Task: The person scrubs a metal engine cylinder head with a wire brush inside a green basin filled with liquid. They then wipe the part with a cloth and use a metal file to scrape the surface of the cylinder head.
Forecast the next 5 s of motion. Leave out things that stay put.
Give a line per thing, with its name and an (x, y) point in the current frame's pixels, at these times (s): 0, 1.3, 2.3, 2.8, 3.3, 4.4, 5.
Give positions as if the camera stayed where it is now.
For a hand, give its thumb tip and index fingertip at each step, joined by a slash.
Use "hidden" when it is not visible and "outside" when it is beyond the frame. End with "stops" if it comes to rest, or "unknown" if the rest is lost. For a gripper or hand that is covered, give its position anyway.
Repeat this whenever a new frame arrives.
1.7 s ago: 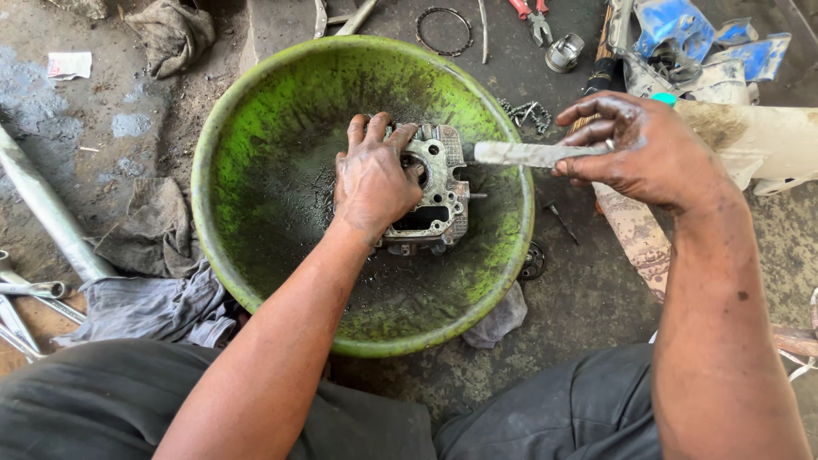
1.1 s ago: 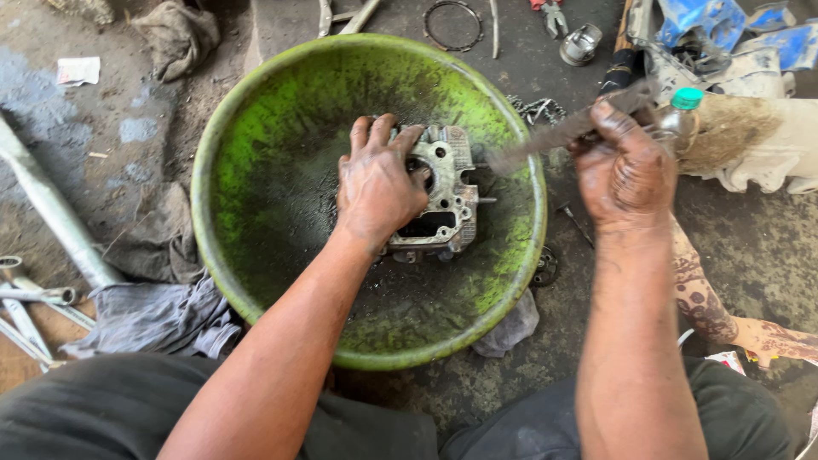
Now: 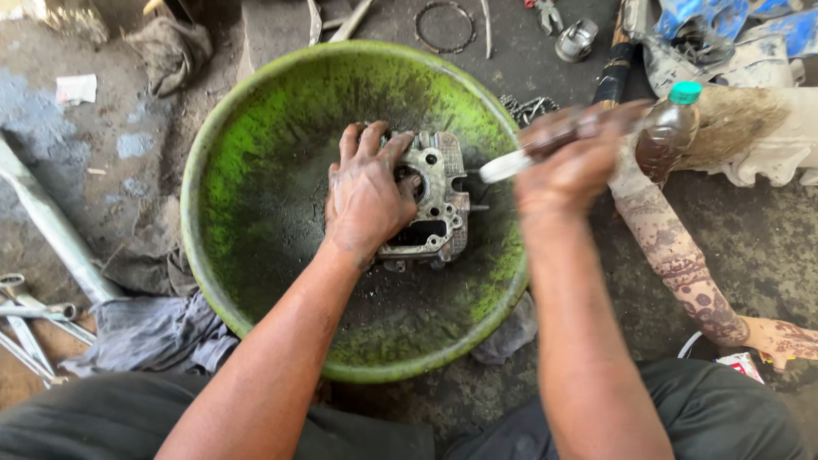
flat metal file: (560, 143) (491, 178) (515, 181) (626, 399) stops
small light grey cloth: (509, 335) (509, 335) (509, 335) (491, 359) (709, 285) (401, 169) (366, 137)
left hand: (410, 188)/(409, 137) (405, 188)/(412, 140) (405, 183)/(391, 128) (407, 182)/(384, 130) (486, 171)/(479, 141) (378, 109)/(390, 114) (367, 97)/(380, 86)
right hand: (640, 115)/(581, 136) (524, 132)/(488, 156) (507, 184)/(512, 173) (528, 342)/(539, 324) (724, 140)/(699, 150) (590, 183)/(452, 154) (409, 261)/(394, 196)

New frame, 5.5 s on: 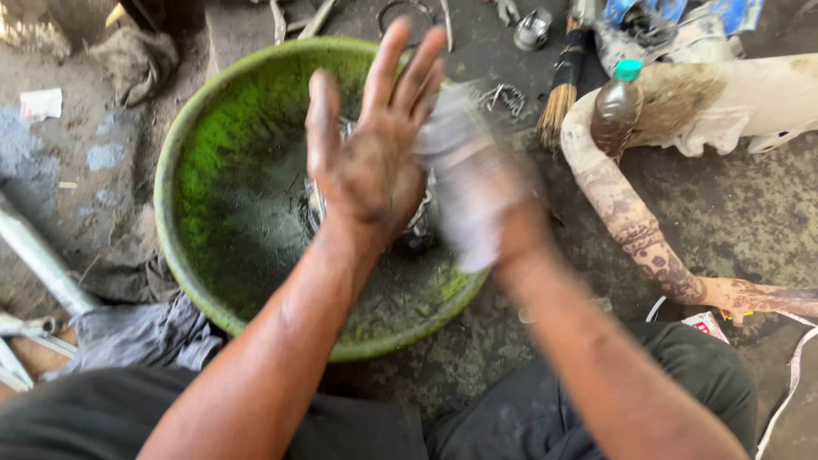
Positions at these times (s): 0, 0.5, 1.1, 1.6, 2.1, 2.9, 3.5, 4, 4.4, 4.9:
small light grey cloth: (463, 172) (554, 120) (555, 163) (393, 153) (442, 192) (422, 121) (391, 148) (364, 153) (571, 143) (528, 142)
left hand: (313, 88)/(399, 27) (381, 118)/(460, 98) (550, 238)/(511, 128) (362, 102)/(375, 94) (441, 142)/(442, 133) (423, 131)/(421, 126) (356, 89)/(374, 87) (364, 116)/(376, 109) (393, 122)/(504, 112) (380, 119)/(471, 90)
right hand: (506, 140)/(491, 122) (570, 111)/(528, 114) (562, 103)/(540, 99) (569, 154)/(427, 120) (473, 189)/(470, 241) (550, 122)/(450, 136) (442, 187)/(510, 102) (370, 269)/(388, 187) (567, 112)/(544, 130) (516, 114)/(489, 110)

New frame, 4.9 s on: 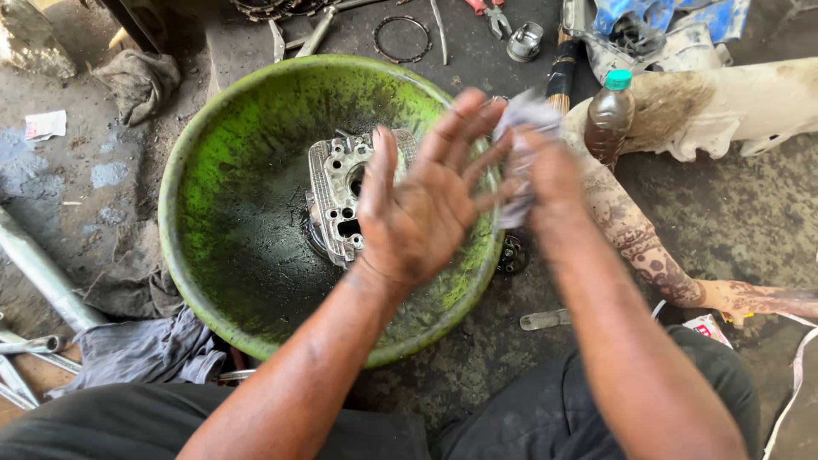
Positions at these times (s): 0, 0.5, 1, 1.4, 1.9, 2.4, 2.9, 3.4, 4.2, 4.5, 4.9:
small light grey cloth: (527, 151) (492, 169) (422, 194) (375, 210) (418, 229) (527, 143) (395, 165) (450, 221) (382, 137) (475, 208) (571, 288)
left hand: (380, 132)/(469, 102) (491, 206)/(479, 155) (453, 239)/(469, 201) (449, 222)/(480, 173) (465, 237)/(494, 188) (494, 223)/(516, 143) (360, 102)/(386, 108) (487, 220)/(467, 190) (405, 128)/(402, 136) (475, 200)/(466, 145) (567, 343)/(618, 287)
right hand: (514, 125)/(488, 121) (477, 143)/(478, 128) (418, 212)/(418, 209) (380, 250)/(371, 244) (390, 253)/(387, 214) (611, 106)/(515, 101) (453, 271)/(413, 163) (464, 238)/(446, 130) (420, 225)/(466, 100) (419, 222)/(440, 155) (435, 178)/(442, 156)

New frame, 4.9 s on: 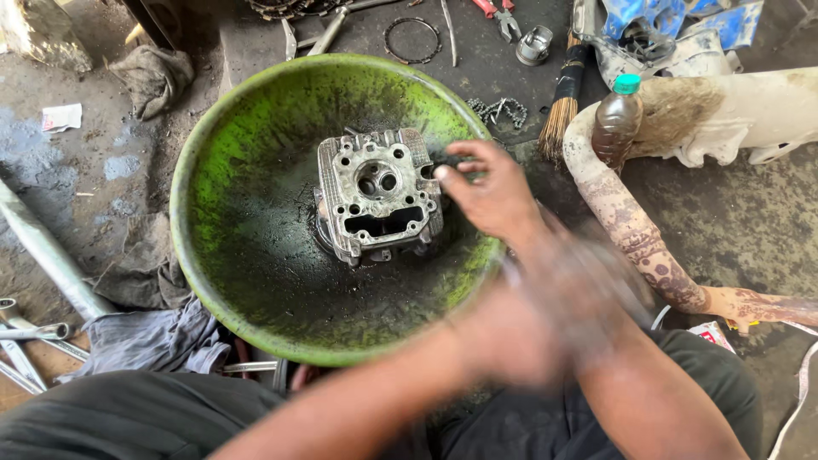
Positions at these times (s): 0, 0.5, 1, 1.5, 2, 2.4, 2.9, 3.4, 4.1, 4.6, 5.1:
small light grey cloth: (575, 287) (634, 347) (642, 347) (414, 96) (425, 164) (408, 150) (399, 176) (378, 216) (378, 221) (358, 201) (352, 205)
smartphone: hidden hidden hidden hidden hidden hidden (624, 459) outside outside stops
left hand: (571, 342)/(623, 288) (610, 425)/(670, 387) (639, 448)/(695, 412) (390, 109)/(398, 89) (392, 127)/(400, 129) (374, 112)/(376, 112) (387, 153)/(381, 146) (367, 216)/(382, 183) (378, 236)/(381, 188) (367, 194)/(375, 164) (354, 192)/(388, 171)
right hand: (441, 177)/(448, 155) (427, 198)/(440, 171) (414, 210)/(433, 157) (539, 150)/(542, 121) outside (669, 435)/(682, 450) (648, 396)/(653, 417) (271, 430)/(276, 431) (565, 274)/(564, 259) (570, 288)/(568, 259) (564, 332)/(582, 297)

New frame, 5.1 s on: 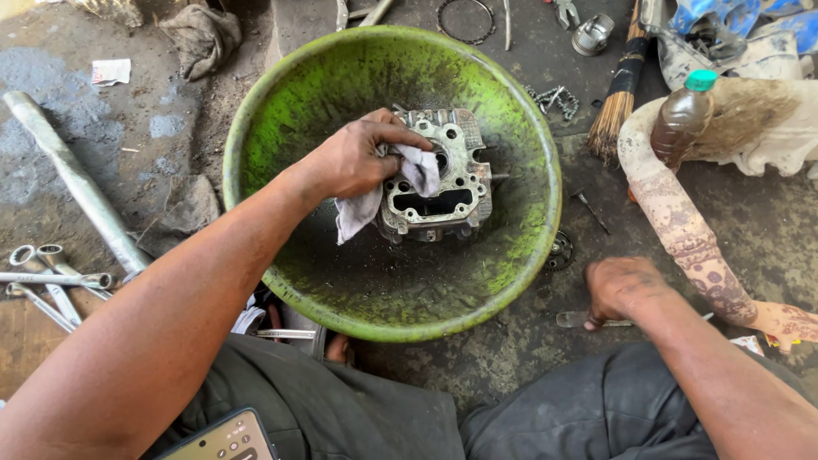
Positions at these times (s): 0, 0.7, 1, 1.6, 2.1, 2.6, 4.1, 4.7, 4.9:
flat metal file: (598, 319) (586, 179) (522, 164) (527, 114) (497, 164) (442, 163) (531, 194) stops
small light grey cloth: (390, 181) (383, 197) (381, 205) (461, 190) (394, 200) (417, 192) (322, 177) stops
left hand: (393, 168)/(428, 149) (430, 190)/(419, 162) (430, 185)/(408, 172) (482, 192)/(482, 118) (427, 158)/(417, 154) (437, 127)/(441, 130) (405, 243)/(430, 166) stops
right hand: (589, 326)/(609, 293) (591, 188)/(590, 179) (522, 162)/(516, 153) (507, 134)/(548, 99) (515, 170)/(512, 188) (441, 189)/(433, 182) (490, 187)/(489, 174) stops

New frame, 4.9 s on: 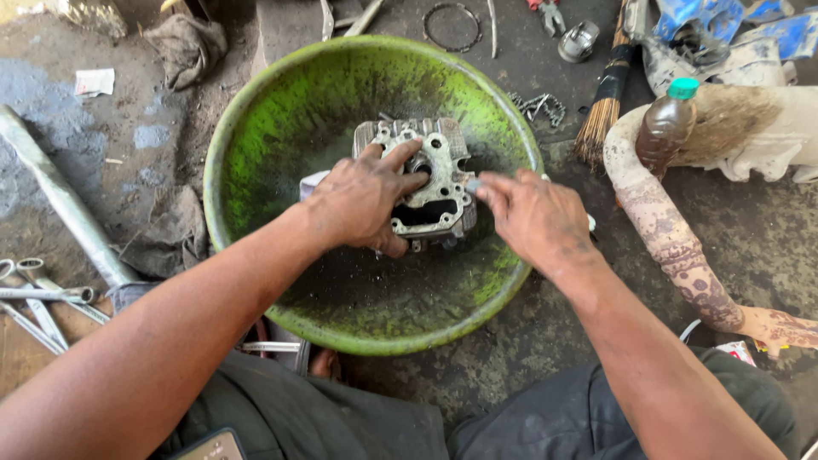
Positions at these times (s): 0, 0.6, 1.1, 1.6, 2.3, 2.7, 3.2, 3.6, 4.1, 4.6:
flat metal file: (527, 203) (525, 200) (527, 202) (526, 204) (526, 202) (523, 195) (522, 186) (528, 188) (529, 186) (531, 200)
right hand: (485, 195)/(485, 186) (481, 191)/(483, 181) (484, 190)/(484, 179) (482, 195)/(483, 186) (480, 190)/(482, 180) (477, 189)/(479, 174) (497, 180)/(480, 158) (491, 180)/(478, 166) (491, 182)/(479, 167) (481, 187)/(488, 178)

